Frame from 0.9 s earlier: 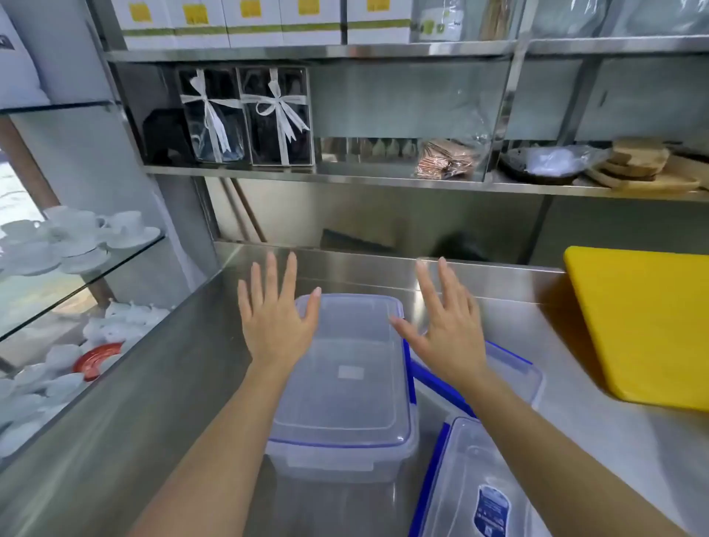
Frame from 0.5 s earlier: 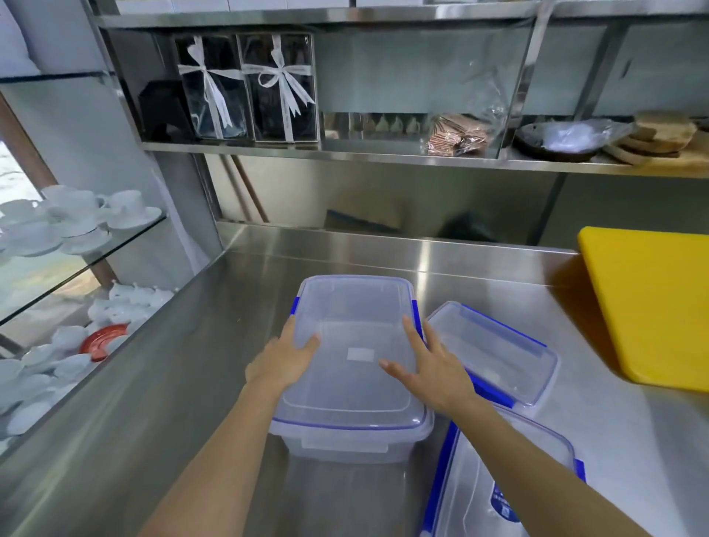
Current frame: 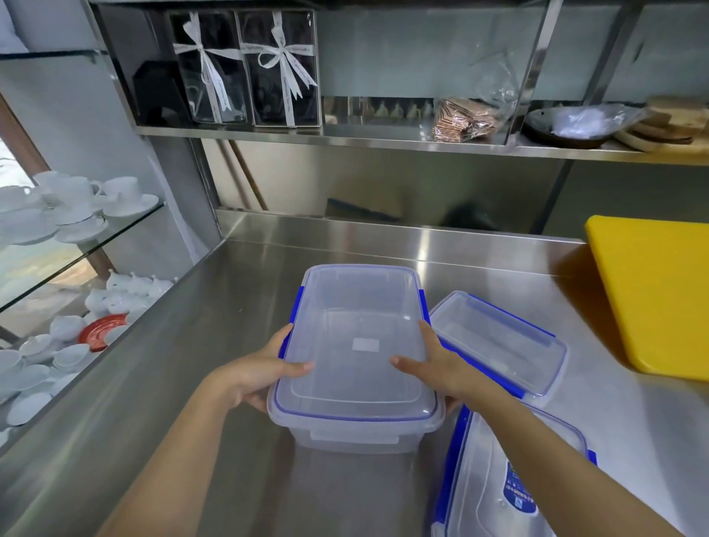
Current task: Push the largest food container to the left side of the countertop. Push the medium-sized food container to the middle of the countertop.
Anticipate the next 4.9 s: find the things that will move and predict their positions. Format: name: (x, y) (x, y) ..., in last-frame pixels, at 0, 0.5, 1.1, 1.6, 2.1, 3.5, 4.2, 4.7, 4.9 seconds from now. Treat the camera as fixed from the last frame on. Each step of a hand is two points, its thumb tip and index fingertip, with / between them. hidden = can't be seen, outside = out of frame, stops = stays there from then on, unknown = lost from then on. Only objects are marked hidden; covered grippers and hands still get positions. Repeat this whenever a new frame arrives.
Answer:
large clear food container with blue clips: (358, 350) (343, 337) (335, 280) (337, 267) (331, 270) stops
small plain clear food container with blue clips: (497, 348) (497, 348) (497, 348) (497, 348) (485, 351) (450, 300) (443, 270) stops
clear food container with blue label and blue clips: (507, 485) (507, 485) (507, 485) (507, 485) (507, 485) (507, 485) (507, 485) (507, 485) (497, 500)
left hand: (315, 366)/(303, 328) (299, 395)/(272, 328) (301, 315)/(282, 293) (299, 300)/(281, 276) (420, 299)/(404, 314) (440, 337)/(441, 332) (445, 325)/(428, 279) (478, 372)/(454, 358) (490, 438)/(452, 398)
right hand: (391, 355)/(411, 318) (368, 426)/(388, 323) (372, 326)/(381, 295) (373, 303)/(390, 278) (451, 301)/(457, 284) (471, 347)/(483, 326) (449, 305)/(468, 273) (493, 364)/(496, 341) (521, 415)/(521, 388)

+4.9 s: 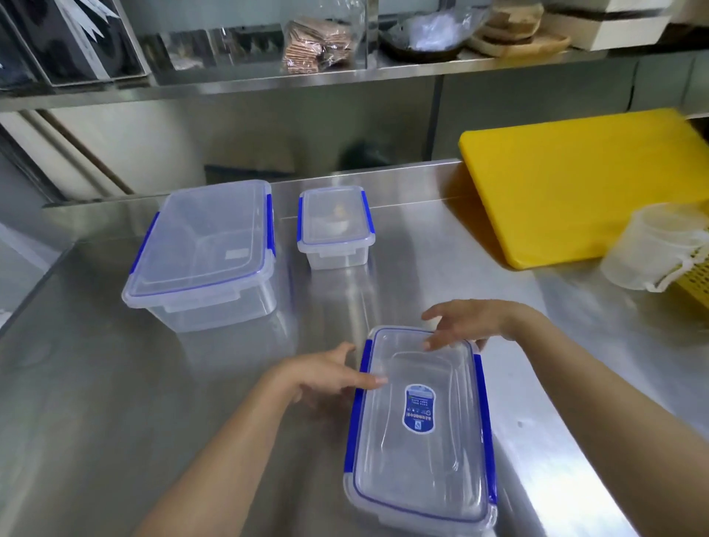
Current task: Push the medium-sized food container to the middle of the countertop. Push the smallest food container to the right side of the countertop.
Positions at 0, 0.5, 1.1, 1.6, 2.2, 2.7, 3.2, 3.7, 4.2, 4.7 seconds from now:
large clear food container with blue clips: (206, 250) (206, 250) (206, 250) (206, 250) (206, 250) (206, 250) (206, 250) (206, 250) (206, 250) (184, 252)
small plain clear food container with blue clips: (336, 224) (336, 224) (336, 224) (336, 224) (336, 224) (336, 224) (336, 224) (337, 217) (269, 211) (317, 205)
clear food container with blue label and blue clips: (421, 421) (418, 378) (427, 348) (435, 297) (426, 223) (433, 204) (450, 201) (450, 194) stops
left hand: (389, 379)/(359, 348) (402, 368)/(363, 338) (454, 436)/(398, 335) (438, 358)/(420, 330) (432, 270)/(408, 224) (440, 250)/(414, 211) (449, 249)/(431, 209) (326, 227)/(301, 220) (265, 232)/(232, 226) (158, 239)/(125, 239)
right hand: (417, 346)/(418, 318) (424, 320)/(457, 299) (445, 352)/(456, 303) (463, 344)/(464, 291) (442, 249)/(449, 222) (454, 217)/(453, 207) (465, 227)/(471, 204) (358, 240)/(361, 209) (292, 232)/(294, 211) (230, 282)/(238, 227)

